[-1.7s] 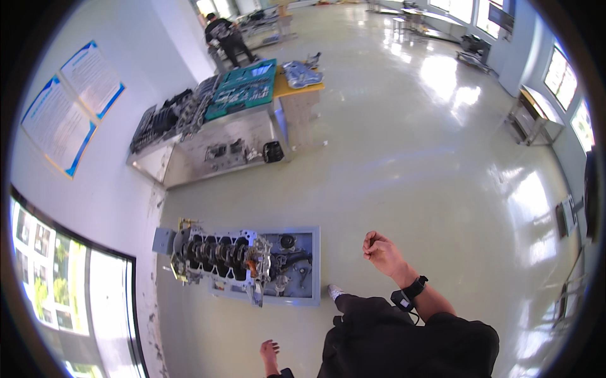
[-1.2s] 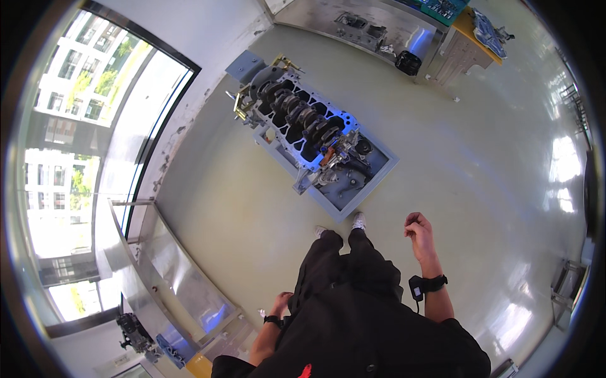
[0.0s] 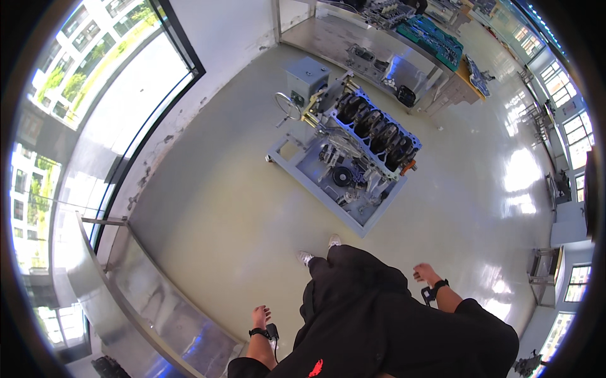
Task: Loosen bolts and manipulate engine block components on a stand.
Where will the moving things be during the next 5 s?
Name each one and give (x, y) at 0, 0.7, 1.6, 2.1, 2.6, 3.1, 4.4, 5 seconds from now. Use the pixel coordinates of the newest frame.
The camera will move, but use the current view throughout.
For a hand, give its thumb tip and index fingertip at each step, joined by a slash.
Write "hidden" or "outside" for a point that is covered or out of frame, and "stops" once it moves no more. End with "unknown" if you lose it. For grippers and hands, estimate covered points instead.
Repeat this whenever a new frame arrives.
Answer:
left hand: (267, 305)/(270, 304) (253, 232)/(255, 233) (310, 75)/(305, 73) (319, 74)/(317, 70) (318, 76)/(323, 73) (321, 73)/(325, 72) (324, 59)/(324, 57) (323, 58)/(321, 56)
right hand: (419, 278)/(418, 280) (357, 220)/(356, 223) (258, 264)/(259, 265) (237, 246)/(237, 247) (232, 238)/(232, 239) (211, 246)/(211, 246) (200, 234)/(199, 233) (244, 210)/(244, 208)

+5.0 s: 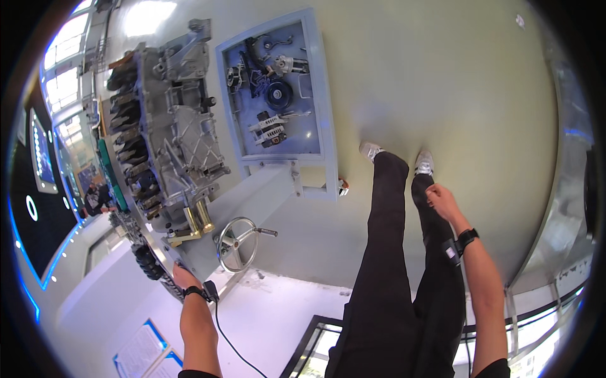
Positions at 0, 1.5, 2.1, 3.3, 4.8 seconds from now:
chrome handwheel with crank handle: (238, 245) (251, 233) (250, 239) (239, 243) (236, 247)
left hand: (176, 260)/(181, 261) (187, 254)/(185, 252) stops
right hand: (430, 197)/(428, 198) (290, 224)/(305, 216) (286, 222)/(308, 222) (268, 218)/(280, 212) (270, 218)/(275, 212)

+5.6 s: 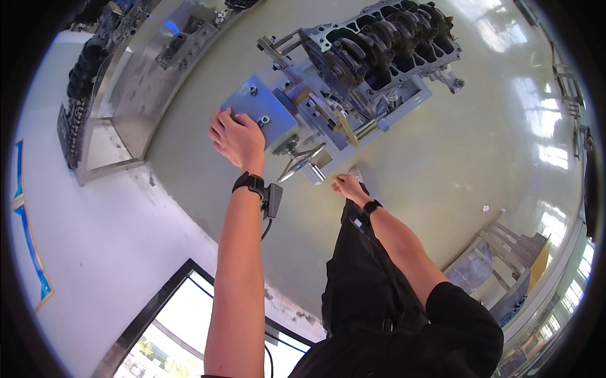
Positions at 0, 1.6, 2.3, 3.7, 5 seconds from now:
left hand: (235, 121)/(227, 117) (239, 119)/(231, 116) (231, 123)/(222, 118) (280, 163)/(274, 160) (323, 167)/(304, 165)
right hand: (338, 187)/(338, 192) (381, 210)/(383, 214) (405, 214)/(401, 220) (483, 163)/(480, 168) (470, 176)/(466, 179)

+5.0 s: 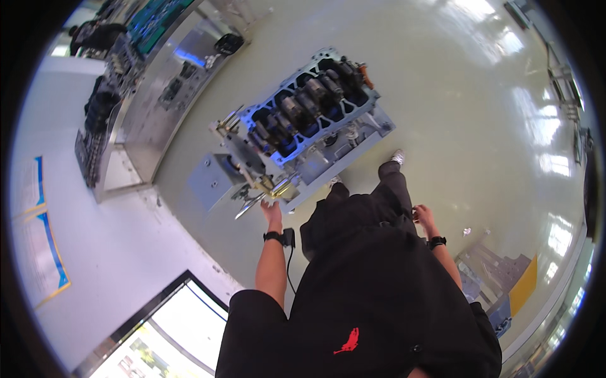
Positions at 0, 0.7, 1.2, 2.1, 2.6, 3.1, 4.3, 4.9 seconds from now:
engine block with crankshaft: (309, 108) (310, 110) (324, 107) (308, 110) (293, 120) (314, 117) (302, 116) (310, 111)
left hand: (278, 203)/(264, 202) (278, 200)/(277, 205) (240, 214)/(240, 222) (262, 213)/(262, 218) (270, 215)/(268, 225) (287, 210)/(286, 217) (269, 215)/(268, 222) (275, 209)/(276, 216)
right hand: (416, 207)/(413, 210) (424, 225)/(423, 229) (421, 233)/(418, 235) (404, 267)/(401, 269) (369, 299)/(368, 301) (368, 289)/(367, 290) (358, 284)/(358, 285) (357, 279)/(356, 280)

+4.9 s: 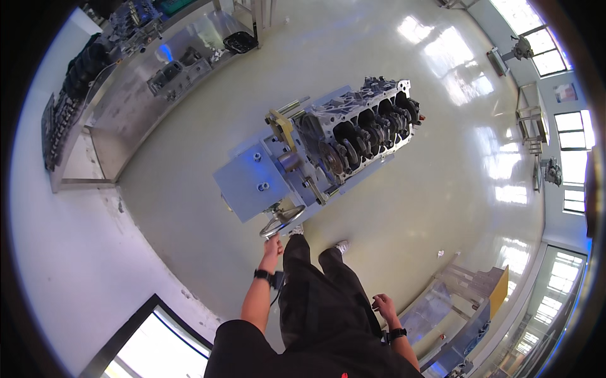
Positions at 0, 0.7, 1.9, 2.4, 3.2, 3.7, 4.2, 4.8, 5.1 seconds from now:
chrome handwheel with crank handle: (282, 221) (266, 222) (285, 216) (285, 218) (266, 211) (273, 211) (272, 213) (270, 217) (263, 217)
engine block with crankshaft: (365, 125) (343, 114) (369, 119) (368, 122) (344, 108) (352, 106) (348, 104) (345, 104) (338, 105)
left hand: (281, 228)/(281, 237) (296, 213)/(297, 220) (307, 216)/(307, 223) (307, 213)/(304, 221) (259, 228)/(259, 237) (269, 225)/(266, 237) (285, 217)/(281, 230) (296, 210)/(293, 221) (261, 233)/(260, 243)
right hand: (376, 297)/(373, 299) (372, 292)/(370, 294) (376, 293)/(372, 295) (376, 294)/(372, 295) (372, 310)/(368, 311) (379, 323)/(376, 324) (385, 318)/(381, 318) (389, 307)/(387, 308) (390, 305)/(386, 306)

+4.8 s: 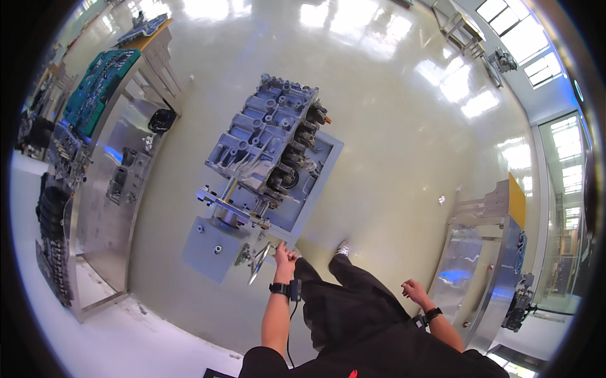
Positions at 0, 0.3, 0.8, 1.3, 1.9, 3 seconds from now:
chrome handwheel with crank handle: (259, 263) (256, 264) (259, 264) (260, 260) (260, 258) (270, 254)
engine block with crankshaft: (271, 135) (268, 136) (268, 137) (269, 135) (268, 134) (282, 128)
left hand: (278, 247)/(279, 257) (261, 277)/(264, 286) (265, 272)/(268, 278) (279, 241)/(285, 248) (268, 276)/(266, 277) (196, 228)/(194, 220)
right hand: (403, 287)/(402, 289) (403, 285)/(401, 287) (392, 278)/(391, 281) (380, 281)/(379, 283) (310, 269)/(311, 267) (280, 246)/(282, 246)

